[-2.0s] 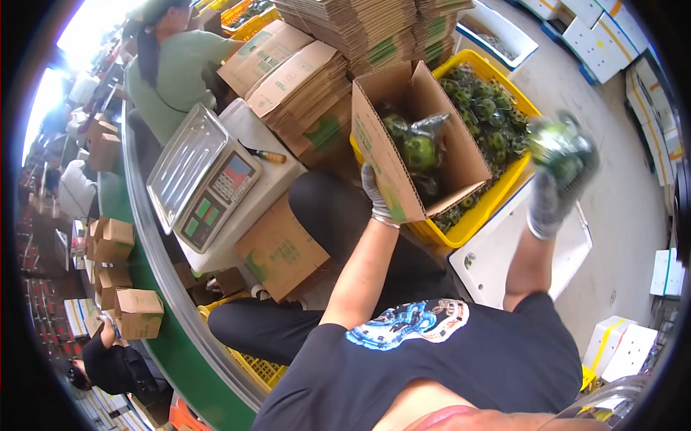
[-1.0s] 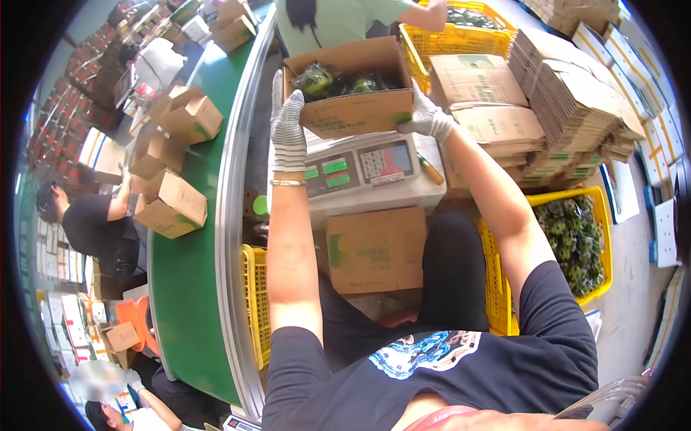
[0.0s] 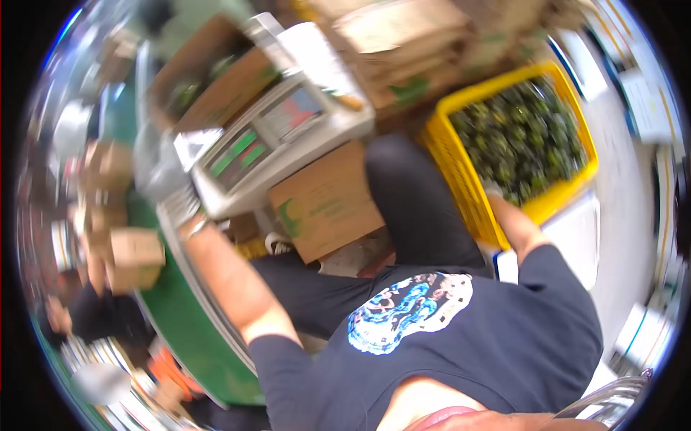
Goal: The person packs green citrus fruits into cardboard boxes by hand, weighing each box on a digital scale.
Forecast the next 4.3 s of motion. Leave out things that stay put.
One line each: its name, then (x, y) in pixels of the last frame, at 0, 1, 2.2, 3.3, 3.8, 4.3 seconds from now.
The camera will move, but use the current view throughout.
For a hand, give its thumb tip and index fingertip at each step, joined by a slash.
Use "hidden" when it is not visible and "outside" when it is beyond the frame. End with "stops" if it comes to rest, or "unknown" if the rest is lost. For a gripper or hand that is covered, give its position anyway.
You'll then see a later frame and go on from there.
bagged green citrus: (186, 95) (153, 121) (343, 210) stops
bagged green citrus: hidden (412, 56) (183, 113) hidden (142, 89) (162, 161)
left hand: (162, 132)/(151, 122) (153, 131)/(156, 120) (178, 134)/(167, 125) (245, 57)/(241, 49) (138, 70)/(150, 63) (138, 156)/(145, 136)
right hand: (474, 191)/(472, 178) (404, 79)/(403, 24) (341, 217)/(337, 187) (479, 145)/(474, 131) (472, 182)/(468, 160) (338, 90)/(341, 12)

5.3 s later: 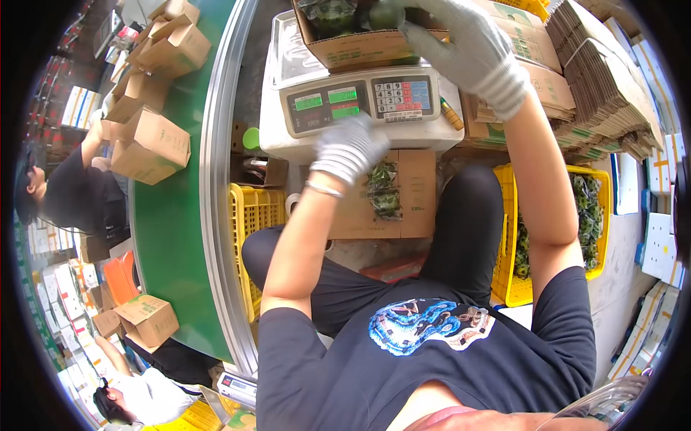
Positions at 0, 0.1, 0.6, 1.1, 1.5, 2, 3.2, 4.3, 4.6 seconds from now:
open cardboard box of citrus: (362, 32) (362, 32) (369, 14) (368, 16) (366, 16) (199, 143) (156, 193) stops
bagged green citrus: (385, 205) (385, 205) (385, 205) (385, 205) (385, 205) (385, 205) (406, 203) hidden hidden
bagged green citrus: (381, 176) (381, 176) (381, 176) (381, 176) (381, 176) (381, 176) (396, 187) hidden hidden
bagged green citrus: (387, 15) (383, 13) outside hidden hidden hidden hidden hidden hidden
folding cardboard carton: (383, 196) (383, 196) (383, 196) (383, 196) (383, 196) (383, 196) (381, 189) (398, 192) (410, 192)
left hand: (380, 137)/(365, 129) (314, 78)/(304, 73) (319, 19)/(314, 1) (336, 8)/(341, 20) (306, 13)/(311, 24) (123, 177)/(134, 178) (361, 207)/(330, 195) (330, 215)/(322, 191) (359, 228)/(349, 198)
right hand: (412, 32)/(397, 1) (380, 9)/outside (353, 8)/(343, 3) (403, 31)/outside (419, 62)/(412, 10) (249, 199)/(217, 167) (407, 214)/(406, 192) (458, 185)/(473, 157) (442, 188)/(467, 154)

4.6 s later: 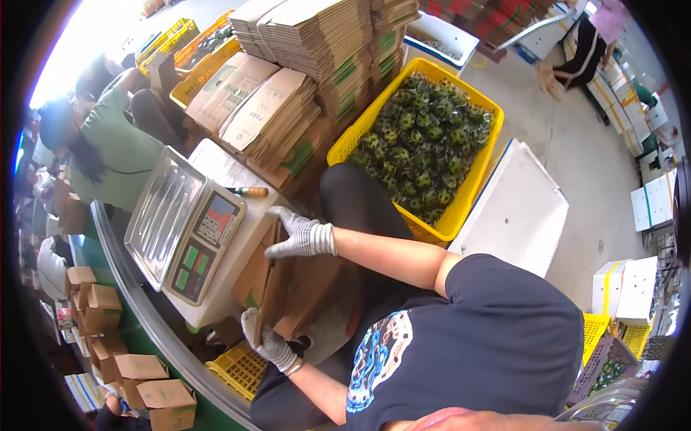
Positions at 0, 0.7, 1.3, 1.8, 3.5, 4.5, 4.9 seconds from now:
folding cardboard carton: (265, 275) (271, 280) (287, 265) (282, 266) (283, 299) stops
empty white foam box with blue tape: (516, 210) (516, 210) (516, 210) (516, 210) (521, 224) (600, 273) (607, 237)
left hand: (265, 325)/(248, 313) (265, 328)/(263, 303) (266, 293)/(247, 288) (291, 293)/(254, 258) (268, 331)/(255, 325) (208, 392)/(207, 372) (302, 413)/(295, 405)
right hand: (270, 254)/(270, 211) (282, 285)/(274, 269) (293, 285)/(270, 272) (472, 241)/(474, 229) (465, 283)/(464, 276) (639, 290)/(631, 280) (624, 255)/(617, 253)

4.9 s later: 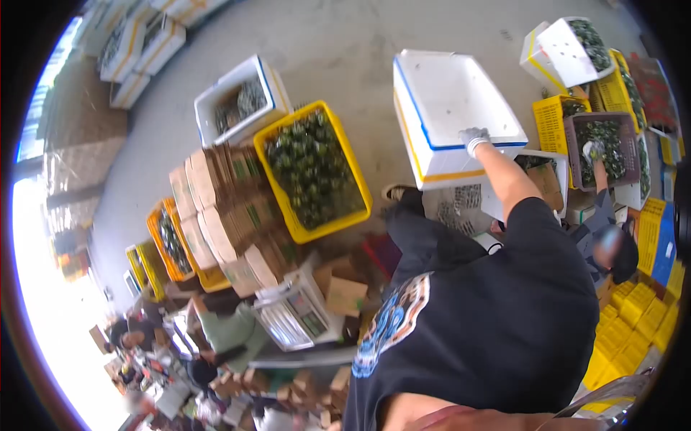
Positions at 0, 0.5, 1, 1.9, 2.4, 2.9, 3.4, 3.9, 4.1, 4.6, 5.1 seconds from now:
empty white foam box with blue tape: (456, 116) (453, 118) (450, 101) (477, 14) outside hidden outside stops
left hand: (359, 330)/(358, 330) (309, 233)/(306, 226) (296, 133)/(294, 136) outside outside outside outside unknown
right hand: (466, 140)/(463, 139) (470, 145)/(466, 138) (467, 116)/(463, 109) (471, 28)/(470, 30) outside unknown

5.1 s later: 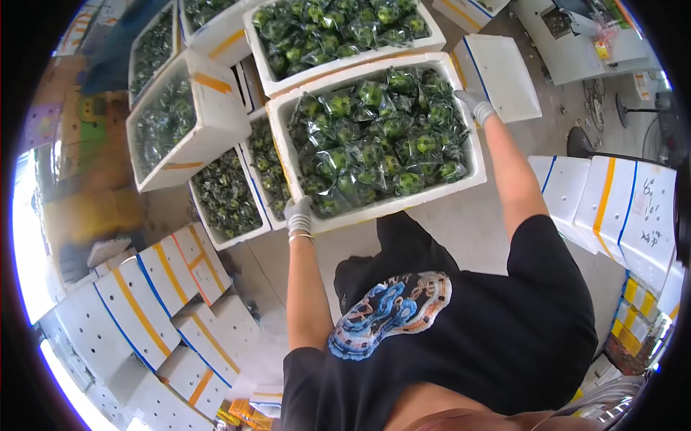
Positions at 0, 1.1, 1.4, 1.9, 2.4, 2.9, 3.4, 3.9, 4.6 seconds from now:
white foam box full of bagged citrus: (376, 140) (374, 145) (377, 146) (380, 148) (382, 141) (379, 138) (368, 133) (313, 283) (316, 396)
left hand: (310, 198)/(303, 199) (308, 196)/(298, 195) (308, 197)/(299, 196) (307, 197)/(299, 194) (306, 197)/(300, 192) (302, 198)/(295, 187) (313, 217)/(308, 208) (321, 349)/(312, 341) (354, 419)/(354, 416)
right hand: (455, 93)/(461, 94) (450, 94)/(446, 93) (452, 95)/(447, 96) (458, 97)/(454, 104) (460, 102)/(459, 102) (460, 92)/(459, 92) (336, 118)/(336, 116) (282, 311)/(281, 306) (283, 399)/(283, 396)

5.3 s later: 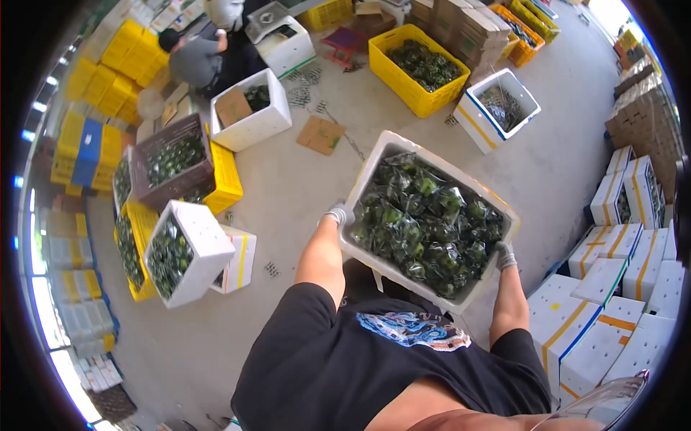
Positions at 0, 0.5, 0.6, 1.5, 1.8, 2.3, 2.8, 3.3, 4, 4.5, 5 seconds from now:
white foam box full of bagged citrus: (426, 221) (398, 116) (390, 104) (371, 90) stops
flat cardboard carton with green print: (321, 135) (321, 135) (321, 135) (321, 135) (321, 135) (321, 135) (321, 135) (321, 135) (315, 136) (317, 29) outside
left hand: (347, 215)/(344, 203) (335, 93)/(334, 89) (329, 79)/(328, 76) (329, 63)/(326, 62) (280, 94)/(279, 95) (279, 83)/(278, 87) (281, 48)/(283, 49) (290, 59)/(291, 57) (294, 63)/(297, 61) (305, 27)/(308, 32) outside
right hand: (493, 243)/(496, 236) (459, 138)/(461, 138) (443, 124)/(449, 126) (400, 121)/(413, 126) (384, 107)/(387, 109) (389, 92)/(391, 95) (324, 56)/(326, 60) (329, 122)/(335, 126) (329, 135)/(332, 139) (311, 26)/(312, 23) outside

